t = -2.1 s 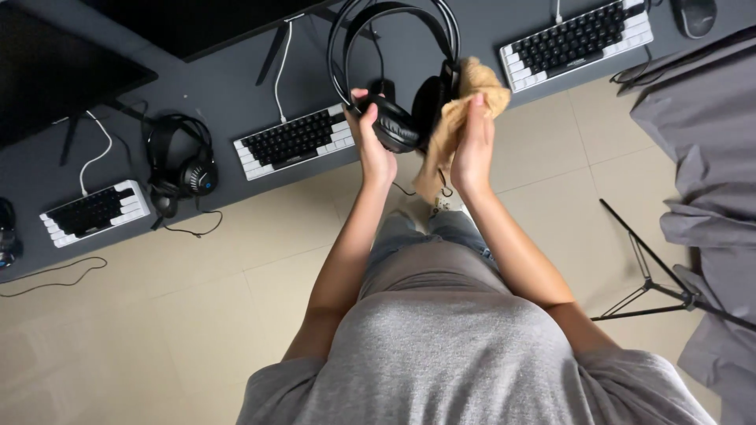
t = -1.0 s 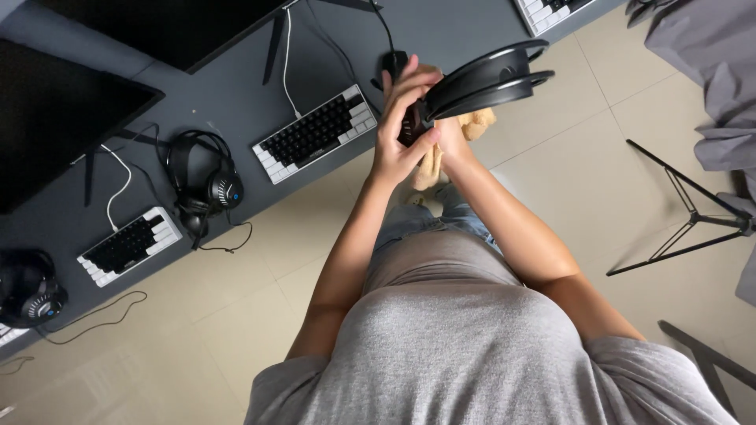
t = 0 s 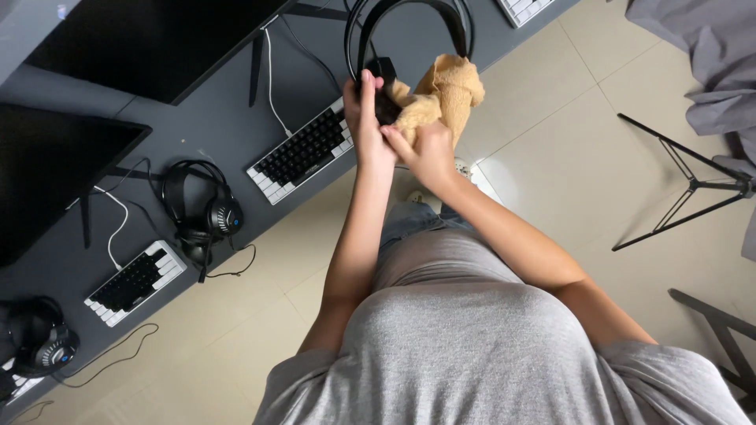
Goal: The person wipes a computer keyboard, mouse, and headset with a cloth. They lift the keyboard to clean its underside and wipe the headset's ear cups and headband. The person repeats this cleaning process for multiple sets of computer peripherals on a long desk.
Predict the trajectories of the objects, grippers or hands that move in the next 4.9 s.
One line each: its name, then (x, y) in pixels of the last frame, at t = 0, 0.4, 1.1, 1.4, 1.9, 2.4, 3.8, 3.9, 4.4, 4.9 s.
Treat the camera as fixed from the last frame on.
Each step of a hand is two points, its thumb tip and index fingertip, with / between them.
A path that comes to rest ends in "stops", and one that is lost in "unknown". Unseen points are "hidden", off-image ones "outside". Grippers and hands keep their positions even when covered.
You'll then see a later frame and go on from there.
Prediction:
tan cleaning cloth: (444, 94) (470, 126) (471, 93) (499, 90) (422, 104) (443, 100) (454, 108) (455, 111) (459, 105) (464, 91)
black over-ear headset: (408, 65) (418, 90) (401, 89) (380, 81) (427, 64) (446, 74) (419, 76) (418, 79) (425, 72) (427, 122)
left hand: (365, 77)/(368, 76) (370, 101)/(387, 90) (356, 104)/(390, 89) (340, 106)/(363, 89) (380, 111)/(382, 85) (402, 94)/(389, 60) (356, 75)/(383, 57) (353, 77)/(380, 56) (377, 80)/(391, 76) (434, 123)/(418, 99)
right hand: (384, 130)/(400, 126) (477, 67)/(460, 102) (519, 54)/(499, 72) (551, 50)/(519, 41) (393, 141)/(400, 135) (406, 89)/(402, 73) (464, 125)/(457, 106) (465, 128)/(457, 110) (467, 114)/(455, 99) (421, 118)/(437, 74)

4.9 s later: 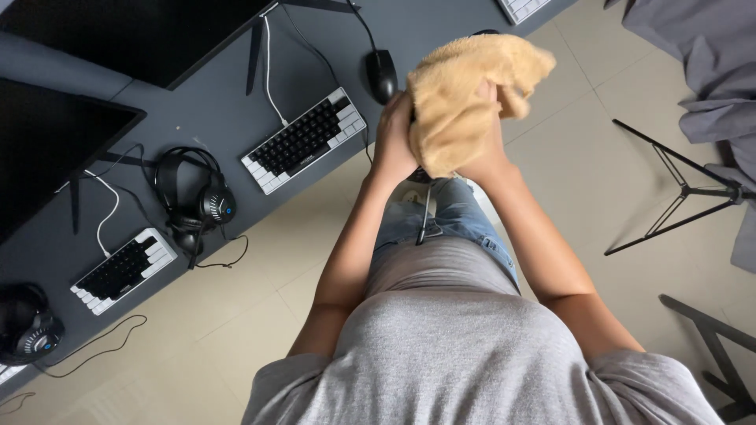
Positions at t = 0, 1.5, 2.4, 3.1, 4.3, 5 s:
tan cleaning cloth: (470, 94) (504, 112) (480, 123) (439, 128) (443, 113) (463, 95)
black over-ear headset: (431, 124) (444, 112) (436, 124) (417, 116) (431, 124) (436, 116)
left hand: (438, 125)/(423, 100) (447, 135)/(420, 96) (437, 139)/(430, 127) (421, 124)/(411, 126) (453, 148)/(427, 92) (440, 136)/(416, 65)
right hand: (426, 120)/(444, 76) (445, 132)/(455, 110) (495, 152)/(476, 138) (503, 153)/(489, 148) (435, 161)/(433, 129) (465, 104)/(456, 76)

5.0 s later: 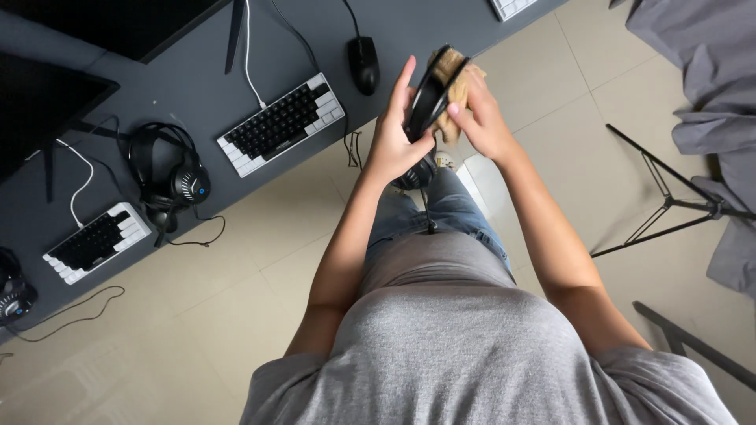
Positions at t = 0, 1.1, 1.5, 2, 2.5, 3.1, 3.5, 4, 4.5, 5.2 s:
tan cleaning cloth: (454, 92) (496, 50) (481, 94) (465, 84) (472, 74) (368, 92) (336, 121) (327, 118) (327, 108) (347, 122)
black over-ear headset: (425, 112) (416, 49) (429, 44) (424, 26) (424, 11) stops
black wired mouse: (363, 65) (363, 65) (363, 65) (360, 52) (377, 64) (339, 82) (305, 99) (282, 114) (261, 97) (283, 147)
left hand: (429, 133)/(407, 58) (390, 61)/outside (390, 24)/(377, 10) (378, 68)/(345, 47) (372, 67)/(377, 69) (356, 107)/(371, 89) (311, 102)/(336, 89) (308, 109)/(319, 96) (261, 99)/(294, 63) (330, 120)/(336, 99)
right hand: (456, 101)/(446, 72) (527, 10)/(490, 17) (475, 42)/(451, 62) (459, 21)/(451, 48) (482, 31)/(471, 38) (363, 124)/(356, 89) (335, 158)/(324, 131) (334, 147)/(319, 122) (326, 160)/(312, 137) (338, 74)/(341, 69)

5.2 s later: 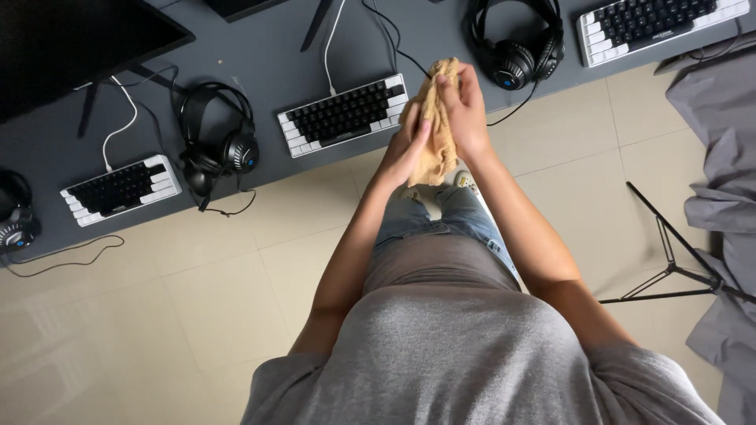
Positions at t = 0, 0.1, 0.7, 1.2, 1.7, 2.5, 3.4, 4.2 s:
tan cleaning cloth: (435, 124) (429, 127) (409, 116) (363, 38) (354, 14) (422, 106) (496, 164) (413, 201)
black wired mouse: (402, 136) (400, 145) (392, 179) (357, 125) (365, 129) (412, 161) (432, 116) (572, 133)
left hand: (425, 118)/(426, 99) (412, 120)/(422, 111) (406, 124)/(411, 124) (356, 100)/(357, 98) (352, 95)/(357, 92) (406, 123)/(412, 126) (442, 100)/(419, 93) (396, 202)/(395, 199)
right hand: (442, 77)/(445, 72) (448, 73)/(438, 72) (402, 71)/(397, 70) (353, 1)/(350, 5) outside (428, 86)/(422, 83) (502, 157)/(495, 140) (433, 204)/(399, 181)

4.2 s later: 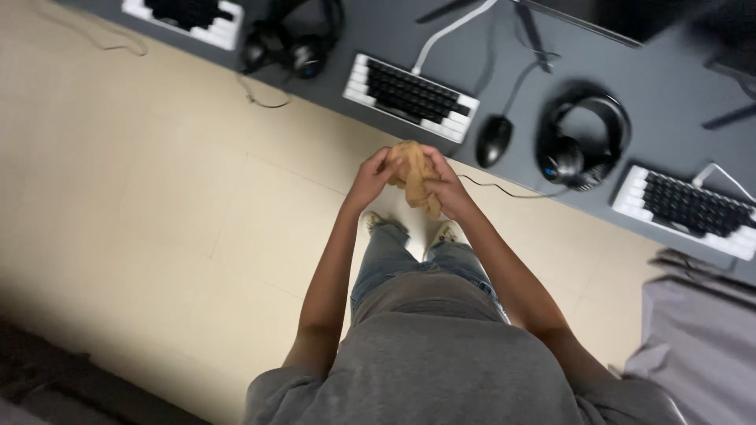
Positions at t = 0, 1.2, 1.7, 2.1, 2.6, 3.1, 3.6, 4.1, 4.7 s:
tan cleaning cloth: (413, 174) (236, 175) (245, 137) (293, 138) (320, 79) (366, 4) outside (347, 7) (351, 25)
left hand: (401, 162)/(401, 160) (185, 141)/(188, 139) (236, 85)/(247, 85) (324, 72)/(316, 46) (338, 19)/(339, 20) outside (334, 1)/outside outside outside
right hand: (426, 189)/(418, 148) (254, 151)/(241, 163) (260, 133)/(245, 121) (306, 129)/(288, 122) (337, 73)/(320, 54) outside outside outside (343, 9)/(362, 5)

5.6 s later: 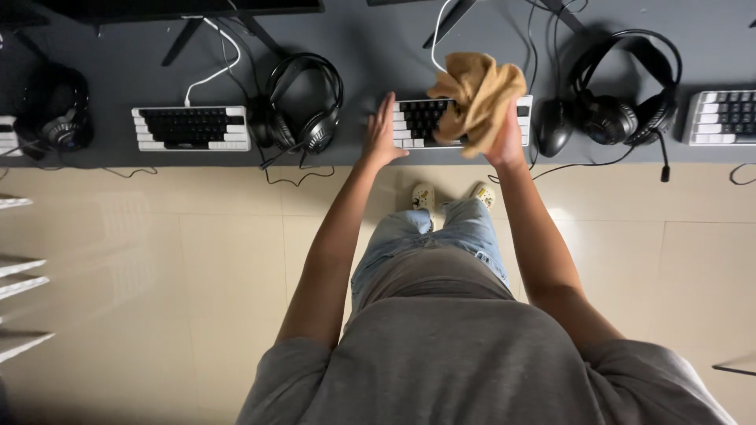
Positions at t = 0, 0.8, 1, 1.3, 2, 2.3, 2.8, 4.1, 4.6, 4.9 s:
tan cleaning cloth: (476, 99) (443, 127) (437, 124) (450, 153) (454, 150) (461, 146) (471, 143) (470, 128) (482, 134) (478, 127)
black and white wired keyboard: (458, 123) (465, 140) (461, 137) (458, 146) (458, 147) (460, 146) (451, 144) (437, 141) (444, 146) (443, 148)
left hand: (408, 154)/(390, 93) (444, 183)/(425, 116) (439, 181)/(417, 114) (432, 182)/(408, 105) (441, 178)/(415, 106) (436, 175)/(418, 109) (432, 184)/(413, 103) (412, 188)/(395, 121) (424, 187)/(410, 120) (425, 195)/(414, 134)
right hand: (516, 91)/(485, 76) (435, 114)/(433, 78) (439, 107)/(431, 86) (451, 181)/(443, 166) (433, 164)/(431, 146) (426, 151)/(428, 116) (454, 121)/(448, 98) (469, 129)/(475, 99) (467, 110)/(461, 104) (489, 107)/(487, 97)

